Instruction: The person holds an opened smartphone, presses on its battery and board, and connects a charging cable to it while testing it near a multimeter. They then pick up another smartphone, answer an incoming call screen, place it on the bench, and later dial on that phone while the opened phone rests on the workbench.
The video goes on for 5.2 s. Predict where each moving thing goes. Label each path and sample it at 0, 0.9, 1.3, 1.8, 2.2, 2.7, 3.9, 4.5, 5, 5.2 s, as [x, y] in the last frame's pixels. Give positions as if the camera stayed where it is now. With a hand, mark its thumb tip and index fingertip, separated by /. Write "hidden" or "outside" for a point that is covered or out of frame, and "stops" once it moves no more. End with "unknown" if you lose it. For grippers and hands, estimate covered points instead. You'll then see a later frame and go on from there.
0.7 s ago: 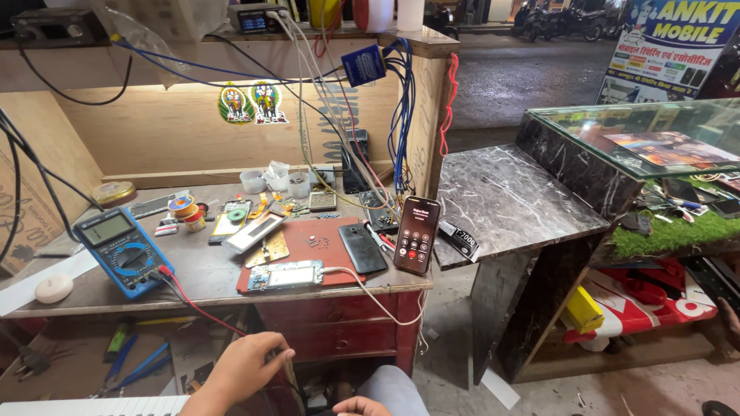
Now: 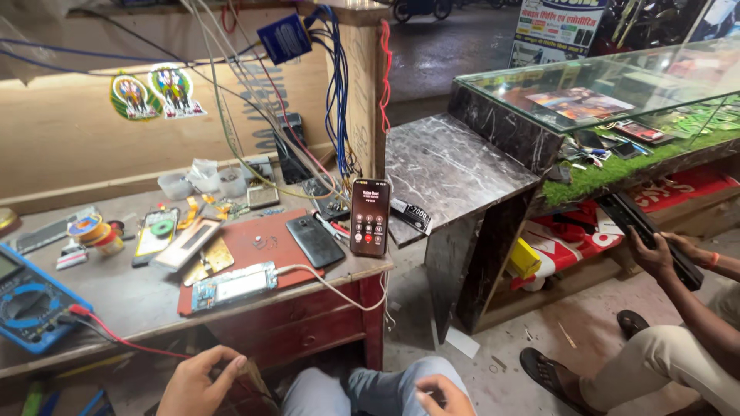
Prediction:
black phone back housing: [314, 240] [314, 240] [314, 240] [314, 240] [314, 240] [307, 236] [298, 227] [302, 329] [289, 341] [296, 356]
left hand: [242, 359]/[240, 357] [263, 362]/[265, 350] [295, 367]/[301, 354] [278, 351]/[284, 348] [284, 350]/[290, 349] [283, 353]/[288, 350] [282, 353]/[288, 348] [252, 331]/[269, 326] [255, 341]/[265, 324] [263, 352]/[275, 335]
right hand: [408, 384]/[410, 373] outside/[458, 397] outside/[445, 408] [313, 356]/[309, 328] [300, 261]/[306, 235] [301, 257]/[313, 234] [305, 236]/[297, 210] [305, 337]/[309, 307] [289, 344]/[299, 318] [303, 328]/[303, 319]

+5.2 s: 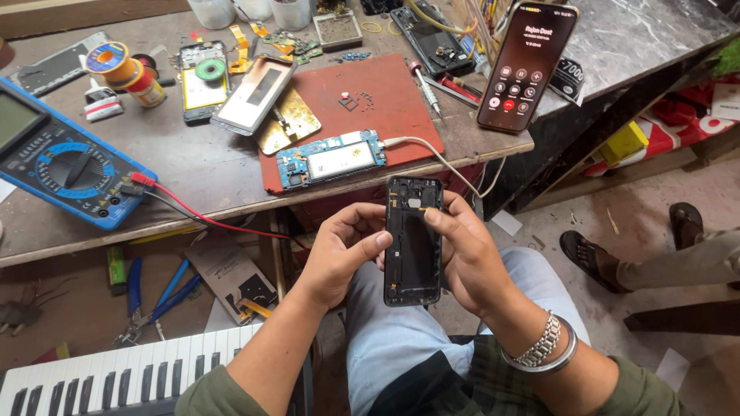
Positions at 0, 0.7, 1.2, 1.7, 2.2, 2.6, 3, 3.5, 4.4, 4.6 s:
black phone back housing: [413, 240] [422, 254] [422, 255] [418, 253] [421, 234] [389, 199] [382, 196] [422, 105] [401, 87] [401, 87]
left hand: [386, 237]/[391, 216] [397, 252]/[399, 230] [397, 253]/[398, 230] [394, 252]/[396, 229] [398, 251]/[398, 231] [373, 224]/[368, 206] [368, 218]/[362, 200] [364, 208]/[377, 194] [365, 211]/[379, 200] [368, 213]/[379, 203]
right hand: [435, 213]/[423, 200] [432, 214]/[426, 208] [433, 215]/[428, 208] [431, 214]/[424, 208] [443, 203]/[437, 193] [416, 231]/[405, 206] [404, 241]/[396, 209] [441, 154]/[440, 117] [444, 125]/[451, 111] [514, 131]/[516, 135]

